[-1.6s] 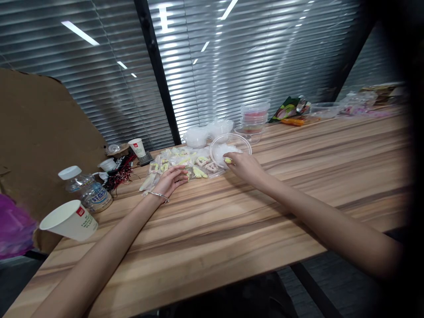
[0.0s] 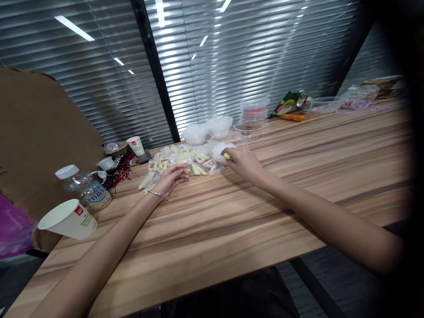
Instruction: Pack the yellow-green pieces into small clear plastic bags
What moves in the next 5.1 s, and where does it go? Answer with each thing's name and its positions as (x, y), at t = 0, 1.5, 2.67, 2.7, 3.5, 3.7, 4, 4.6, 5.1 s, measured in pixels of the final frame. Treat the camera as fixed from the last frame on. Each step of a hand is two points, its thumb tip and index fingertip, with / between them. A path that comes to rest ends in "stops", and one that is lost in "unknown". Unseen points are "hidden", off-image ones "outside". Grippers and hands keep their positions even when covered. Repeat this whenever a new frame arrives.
yellow-green piece: (227, 156) (221, 167) (216, 184) (216, 183) (213, 182) (213, 182) (212, 185) stops
small clear plastic bag: hidden (214, 169) (193, 169) (192, 168) (201, 182) (201, 182) (199, 183) (201, 184) (201, 186)
left hand: (184, 170)/(186, 166) (185, 171)/(189, 168) (189, 175)/(191, 173) (189, 175)/(190, 175) (191, 179)/(189, 182) (191, 178)/(188, 182) (191, 179)/(190, 181) (192, 181)/(193, 181) (193, 182)/(194, 182)
right hand: (230, 158)/(223, 155) (227, 170)/(217, 167) (216, 182)/(197, 175) (217, 181)/(197, 175) (214, 183)/(201, 172) (213, 184)/(201, 174) (211, 188)/(198, 173) (213, 186)/(200, 174) (214, 186)/(199, 176)

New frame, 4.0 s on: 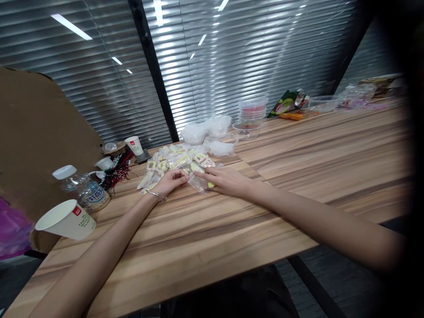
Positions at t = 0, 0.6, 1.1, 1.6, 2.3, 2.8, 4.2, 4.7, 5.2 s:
yellow-green piece: (211, 185) (212, 183) (211, 185) (210, 187) (211, 183) (212, 181) stops
left hand: (190, 178)/(188, 180) (191, 180)/(192, 180) (192, 181)/(192, 181) (192, 181)/(192, 182) (188, 176)/(196, 180) (193, 189)/(200, 180) (192, 181)/(195, 180) stops
right hand: (210, 188)/(196, 173) (212, 185)/(199, 173) (213, 186)/(198, 175) (213, 186)/(207, 185) (211, 184)/(205, 180) (213, 182)/(208, 176) (206, 180)/(205, 182) (206, 180)/(207, 182) (205, 185)/(204, 185)

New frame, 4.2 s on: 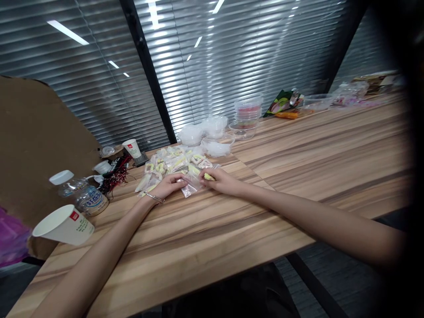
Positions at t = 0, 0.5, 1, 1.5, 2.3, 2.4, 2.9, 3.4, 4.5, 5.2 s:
left hand: (189, 183)/(192, 181) (189, 183)/(193, 181) (189, 182)/(192, 180) (189, 183)/(193, 179) (188, 181)/(190, 173) stops
right hand: (202, 181)/(202, 183) (203, 182)/(204, 183) (202, 186)/(201, 186) (202, 191)/(191, 178) (207, 187)/(191, 170) (207, 185)/(192, 167) (205, 184)/(198, 184) (200, 186)/(197, 185) (202, 183)/(199, 189) (201, 184)/(205, 192)

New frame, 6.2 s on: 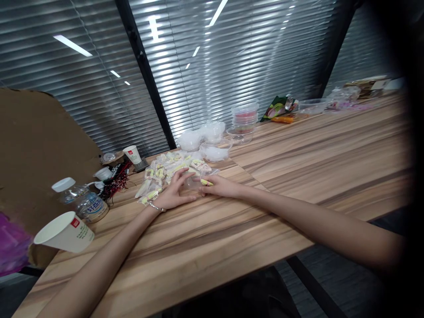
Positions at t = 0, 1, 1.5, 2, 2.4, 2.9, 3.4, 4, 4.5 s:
yellow-green piece: (206, 183) (204, 187) (204, 193) stops
left hand: (196, 199)/(196, 174) (202, 193)/(203, 182) (201, 196)/(202, 185) (203, 198)/(203, 186) (202, 197)/(202, 184) (204, 200)/(204, 187) stops
right hand: (200, 189)/(197, 188) (198, 193)/(208, 203) (196, 199)/(200, 204) (197, 201)/(191, 200) (197, 201)/(188, 197) (197, 203)/(202, 206) (197, 203)/(196, 203) (198, 203)/(194, 204) (198, 203)/(199, 205)

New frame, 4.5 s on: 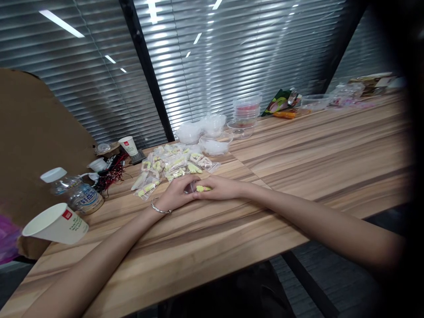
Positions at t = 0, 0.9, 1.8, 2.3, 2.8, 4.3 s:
right hand: (196, 196)/(196, 199) (196, 195)/(196, 198) (196, 185)/(203, 194) (196, 186)/(195, 190) (198, 187)/(195, 190) (198, 188)/(197, 193)

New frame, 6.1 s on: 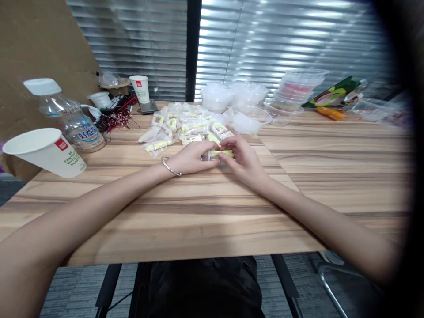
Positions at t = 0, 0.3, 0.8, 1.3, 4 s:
yellow-green piece: (222, 153) (220, 151) (212, 152) (212, 155) (203, 157)
left hand: (220, 160)/(219, 156) (220, 160)/(221, 153) (219, 159)/(222, 151) (219, 161)/(221, 156) (210, 157)/(211, 156)

